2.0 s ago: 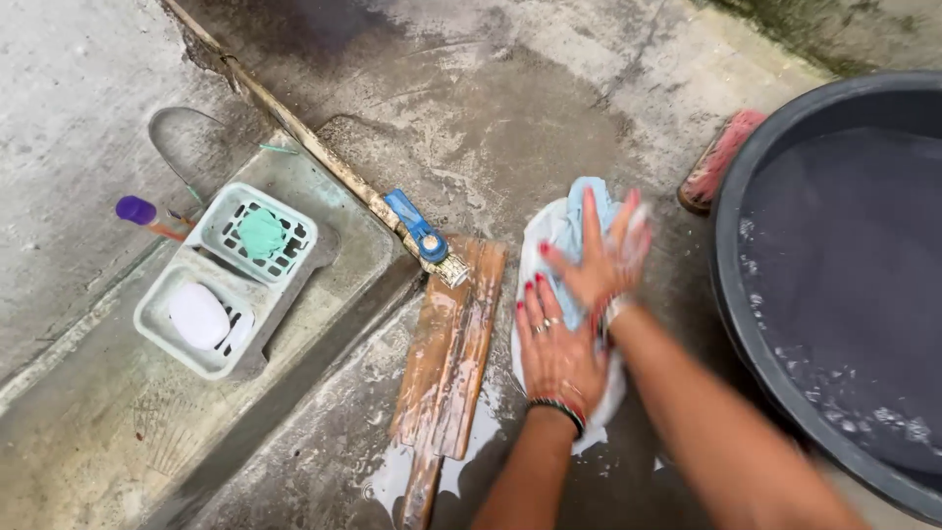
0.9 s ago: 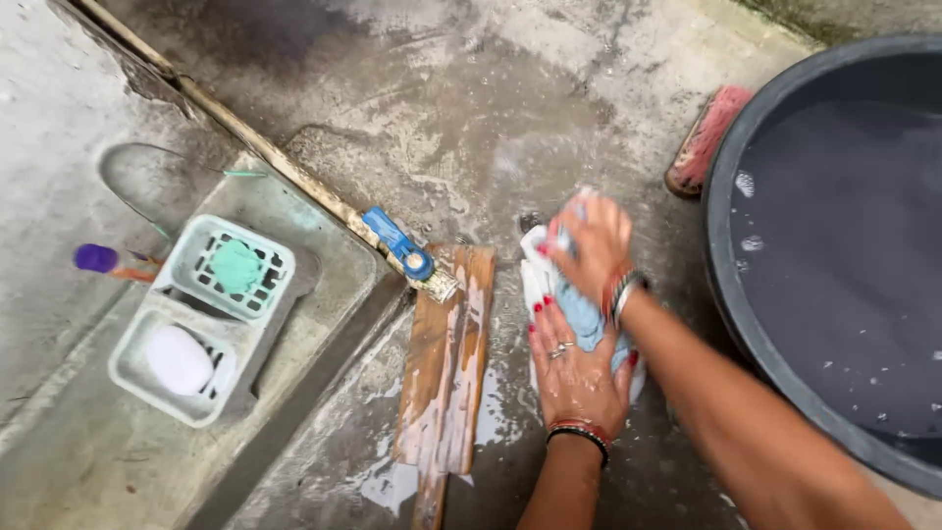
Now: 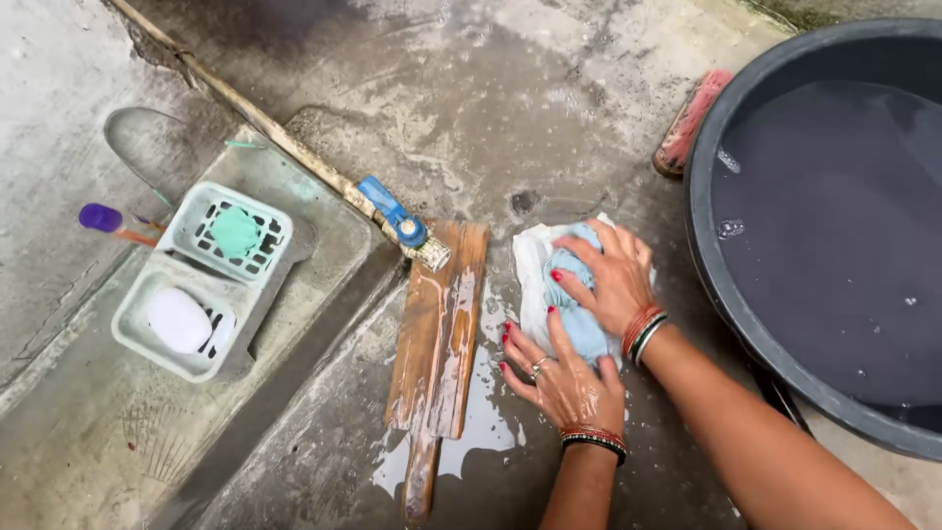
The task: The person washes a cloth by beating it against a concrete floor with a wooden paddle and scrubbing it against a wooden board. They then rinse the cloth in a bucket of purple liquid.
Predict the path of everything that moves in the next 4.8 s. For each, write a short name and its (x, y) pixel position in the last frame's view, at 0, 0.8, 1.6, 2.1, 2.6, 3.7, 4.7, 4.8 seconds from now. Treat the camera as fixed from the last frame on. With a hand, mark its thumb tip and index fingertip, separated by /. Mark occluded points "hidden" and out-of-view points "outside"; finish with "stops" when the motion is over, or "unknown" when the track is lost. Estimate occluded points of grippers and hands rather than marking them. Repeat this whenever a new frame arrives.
white and light blue cloth: (571, 290) (574, 258) (546, 281) (559, 295) (551, 265) (564, 282) (559, 253) (558, 272)
left hand: (606, 360)/(557, 303) (578, 302)/(553, 263) (601, 335)/(566, 284) (594, 328)/(558, 276) (604, 327)/(565, 289) (608, 323)/(571, 286) (613, 312)/(588, 267) (609, 325)/(571, 290)
right hand: (553, 278)/(556, 242) (560, 302)/(596, 246) (528, 283)/(537, 272) (521, 255)/(533, 238) (534, 232)/(536, 211) (538, 268)/(551, 260) (528, 202)/(541, 191) (525, 260)/(537, 251)

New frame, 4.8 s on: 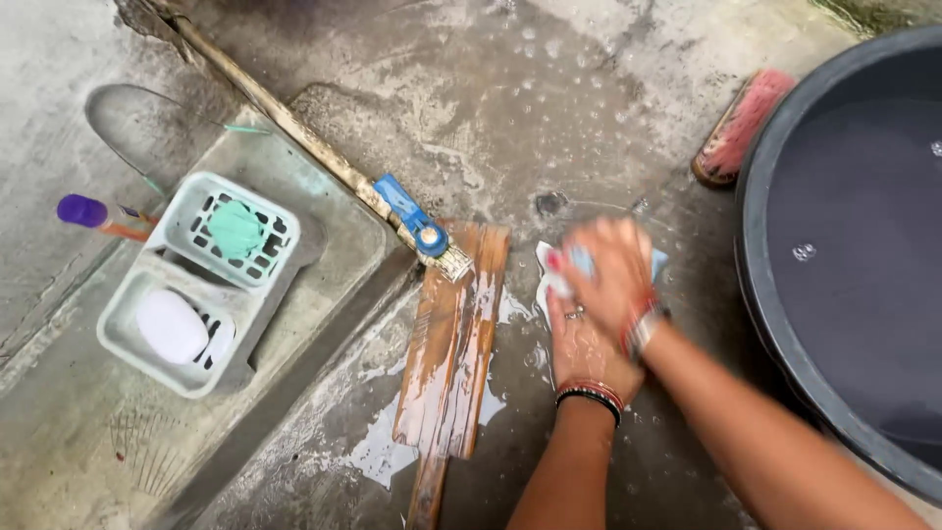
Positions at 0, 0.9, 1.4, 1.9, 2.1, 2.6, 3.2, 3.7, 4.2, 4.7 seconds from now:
white and light blue cloth: (589, 275) (573, 294) (592, 300) (562, 260) (570, 263) (592, 182) (561, 206) (557, 205) (551, 243) (561, 274)
left hand: (644, 338)/(601, 294) (626, 343)/(611, 286) (629, 334)/(599, 278) (635, 336)/(607, 292) (635, 337)/(607, 287) (545, 300)/(555, 256) (615, 299)/(576, 230) (611, 302)/(579, 242) (602, 304)/(575, 254) (595, 294)/(552, 261)
right hand: (553, 260)/(567, 251) (544, 328)/(562, 314) (549, 324)/(566, 316) (535, 206)/(562, 201) (539, 201)/(565, 198) (699, 23)/(668, 62) (837, 157)/(801, 174) (525, 135)/(564, 72) (525, 187)/(535, 143) (518, 287)/(532, 266)

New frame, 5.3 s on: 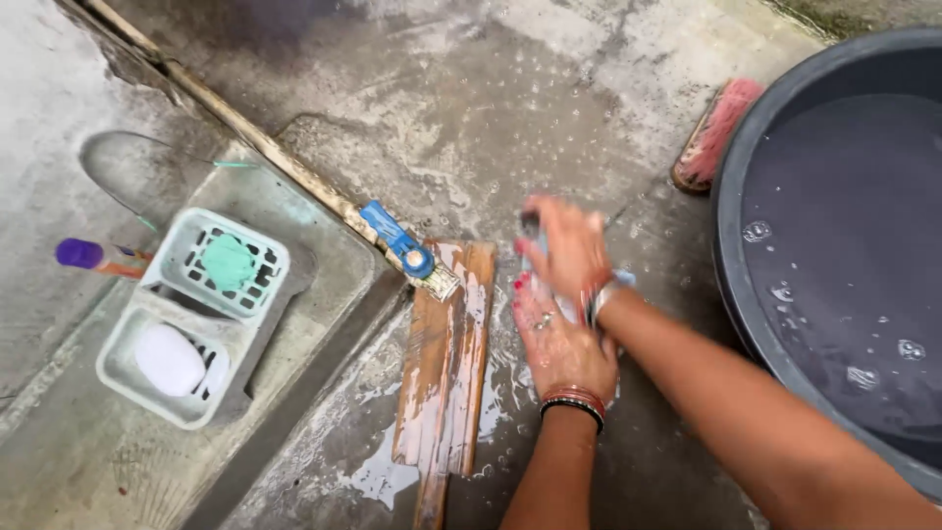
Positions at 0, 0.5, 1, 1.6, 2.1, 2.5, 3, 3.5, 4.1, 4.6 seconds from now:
white and light blue cloth: (570, 294) (569, 291) (558, 287) (580, 282) (563, 290) (562, 281) (566, 273) (569, 270) (585, 291) (573, 282)
left hand: (601, 315)/(576, 258) (616, 335)/(588, 285) (612, 322)/(588, 294) (603, 319)/(569, 287) (593, 330)/(569, 270) (602, 320)/(583, 272) (606, 312)/(581, 272) (607, 313)/(591, 271) (600, 306)/(593, 260) (568, 319)/(557, 277)
right hand: (520, 242)/(527, 216) (524, 221)/(546, 220) (510, 241)/(527, 230) (512, 250)/(531, 230) (520, 238)/(527, 211) (526, 253)/(529, 243) (524, 201)/(531, 185) (534, 201)/(543, 170) (519, 216)/(530, 192) (534, 199)/(539, 180)

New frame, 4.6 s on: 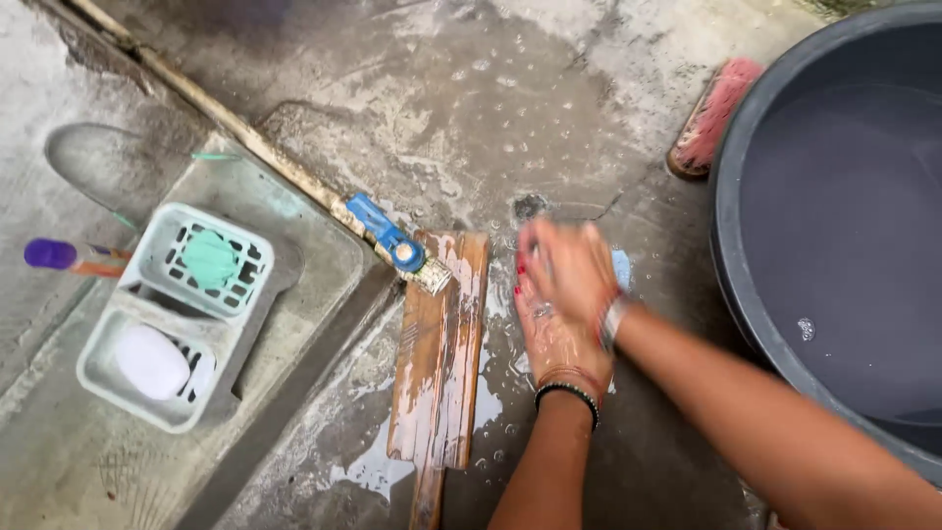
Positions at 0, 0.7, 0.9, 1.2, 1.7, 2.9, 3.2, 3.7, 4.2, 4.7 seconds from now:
white and light blue cloth: (571, 291) (583, 306) (563, 285) (582, 304) (562, 289) (619, 257) (591, 267) (565, 241) (568, 283) (572, 265)
left hand: (566, 329)/(554, 286) (599, 329)/(588, 286) (605, 333)/(566, 306) (590, 330)/(567, 289) (604, 337)/(575, 292) (638, 400)/(613, 331) (627, 371)/(594, 316) (578, 278)/(563, 231) (594, 336)/(574, 298) (611, 325)/(581, 288)
right hand: (529, 208)/(534, 190) (535, 292)/(534, 270) (533, 218)/(544, 199) (522, 289)/(526, 261) (534, 242)/(541, 223) (745, 99)/(732, 70) (827, 208)/(805, 205) (530, 223)/(569, 156) (541, 240)/(554, 231) (536, 227)/(552, 197)

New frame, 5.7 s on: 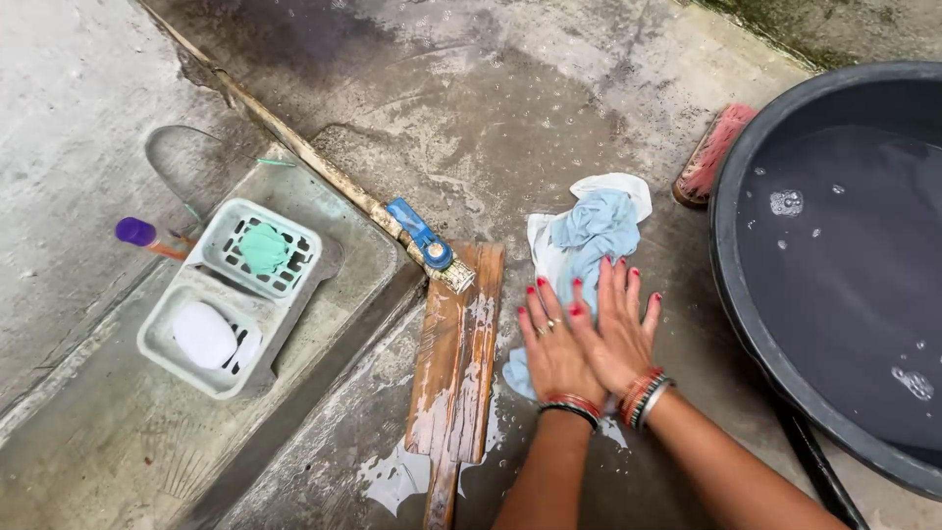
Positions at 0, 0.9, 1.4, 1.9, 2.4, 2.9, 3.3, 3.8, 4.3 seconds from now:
white and light blue cloth: (586, 258) (559, 335) (582, 318) (565, 312) (555, 290) (563, 294) (562, 300) (556, 315) (572, 331)
left hand: (596, 329)/(572, 285) (623, 343)/(597, 301) (587, 338)/(569, 293) (612, 341)/(585, 290) (603, 335)/(572, 287) (617, 339)/(582, 308) (616, 343)/(588, 311) (611, 346)/(586, 302) (608, 344)/(583, 307)
right hand: (578, 299)/(607, 254) (541, 318)/(552, 304) (556, 322)/(576, 323) (540, 292)/(561, 292) (523, 262)/(545, 266) (512, 246)/(538, 251) (513, 241)/(538, 245) (532, 318)/(549, 320) (547, 329)/(562, 319)

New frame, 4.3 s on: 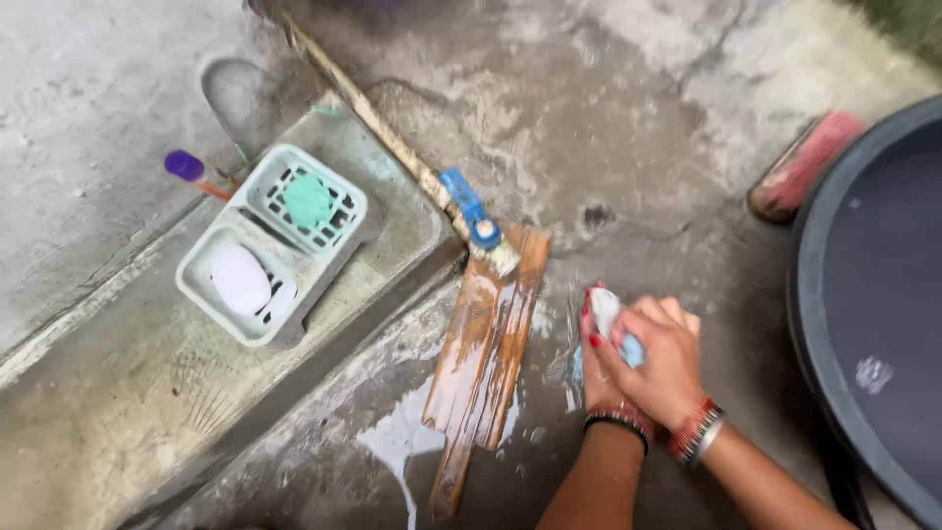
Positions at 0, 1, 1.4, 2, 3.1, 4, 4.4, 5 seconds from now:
white and light blue cloth: (618, 330) (628, 316) (619, 316) (626, 289) (609, 291) (618, 305) (633, 268) (668, 258)
left hand: (657, 348)/(633, 304) (648, 332)/(631, 285) (646, 337)/(619, 288) (640, 329)/(625, 272) (648, 328)/(630, 279) (653, 338)/(642, 282) (663, 337)/(658, 282) (645, 378)/(640, 324)
right hand: (593, 324)/(611, 316) (600, 307)/(621, 308) (593, 309)/(615, 318) (586, 269)/(613, 288) (586, 230)/(601, 206) (592, 261)/(594, 238) (601, 150)/(613, 141) (810, 176)/(797, 164)

